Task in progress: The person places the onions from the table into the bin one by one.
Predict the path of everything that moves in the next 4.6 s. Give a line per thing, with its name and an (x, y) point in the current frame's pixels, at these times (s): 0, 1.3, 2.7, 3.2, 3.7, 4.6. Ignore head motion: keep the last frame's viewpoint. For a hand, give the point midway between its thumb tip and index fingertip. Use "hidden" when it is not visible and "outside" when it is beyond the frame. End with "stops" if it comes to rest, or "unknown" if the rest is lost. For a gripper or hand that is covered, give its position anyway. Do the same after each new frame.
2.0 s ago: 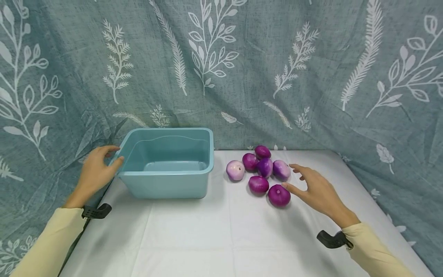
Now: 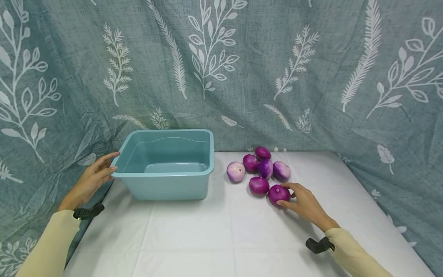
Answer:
dark magenta onion: (280, 195) (282, 187) (237, 161) (221, 157) (206, 159) (164, 174)
right hand: (283, 192) (285, 185) (243, 161) (227, 156) (213, 158) (249, 168)

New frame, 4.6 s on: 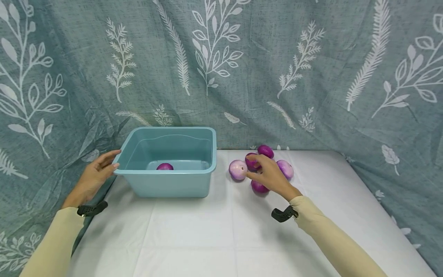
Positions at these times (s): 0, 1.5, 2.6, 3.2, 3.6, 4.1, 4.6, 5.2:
streaked magenta onion: (260, 186) (261, 185) (260, 179) (250, 170) (238, 163) (223, 158) (208, 157) (189, 173)
right hand: (250, 165) (267, 184) (265, 178) (257, 169) (245, 163) (232, 157) (219, 155) (237, 159)

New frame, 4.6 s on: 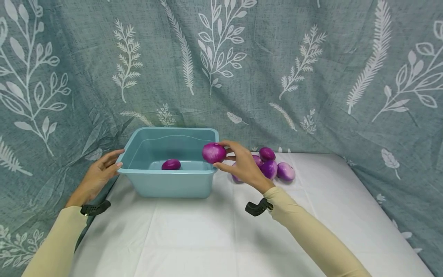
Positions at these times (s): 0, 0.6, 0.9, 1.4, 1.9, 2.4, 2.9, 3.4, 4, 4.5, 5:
streaked magenta onion: (214, 153) (198, 167) stops
lilac and white oval onion: (286, 172) (286, 172) (286, 172) (286, 172) (287, 171) (286, 171) (289, 171) (291, 167) (282, 162) (270, 158) (257, 154)
right hand: (221, 155) (239, 159) (260, 162) (281, 165) (287, 168) (288, 169) (290, 169) (293, 166) (284, 162) (272, 159) (260, 155)

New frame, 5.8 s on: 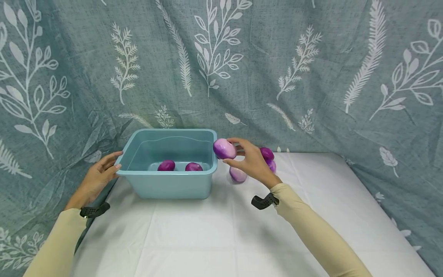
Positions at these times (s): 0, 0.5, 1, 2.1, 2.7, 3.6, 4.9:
lilac and white oval onion: (224, 149) (217, 150) (210, 153) hidden hidden hidden hidden
deep violet onion: (272, 166) (272, 166) (272, 166) (272, 166) (267, 168) (270, 170) (260, 160)
right hand: (231, 151) (224, 151) (218, 155) (262, 163) (269, 165) (272, 167) (264, 158)

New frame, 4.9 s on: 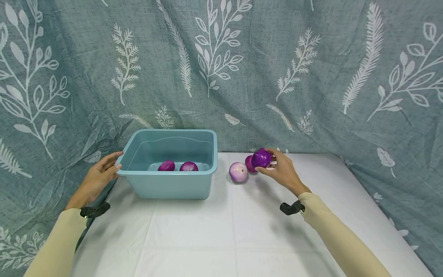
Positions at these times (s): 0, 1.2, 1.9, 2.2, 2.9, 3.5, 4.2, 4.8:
deep violet onion: (261, 159) (233, 151) (215, 151) (211, 153) hidden hidden hidden hidden
right hand: (264, 159) (238, 150) (221, 150) (217, 152) (233, 155) (244, 166) (242, 169) (241, 171)

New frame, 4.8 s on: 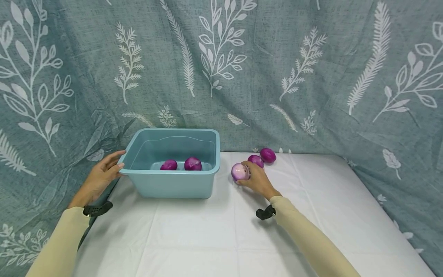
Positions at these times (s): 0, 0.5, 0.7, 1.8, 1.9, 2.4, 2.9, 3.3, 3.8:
pale pink round onion: (240, 172) (242, 167) (243, 163) (229, 151) (227, 150) (217, 150) (190, 164) stops
right hand: (243, 171) (246, 165) (246, 162) (234, 149) (233, 148) (222, 149) (216, 155) (230, 153) (253, 156)

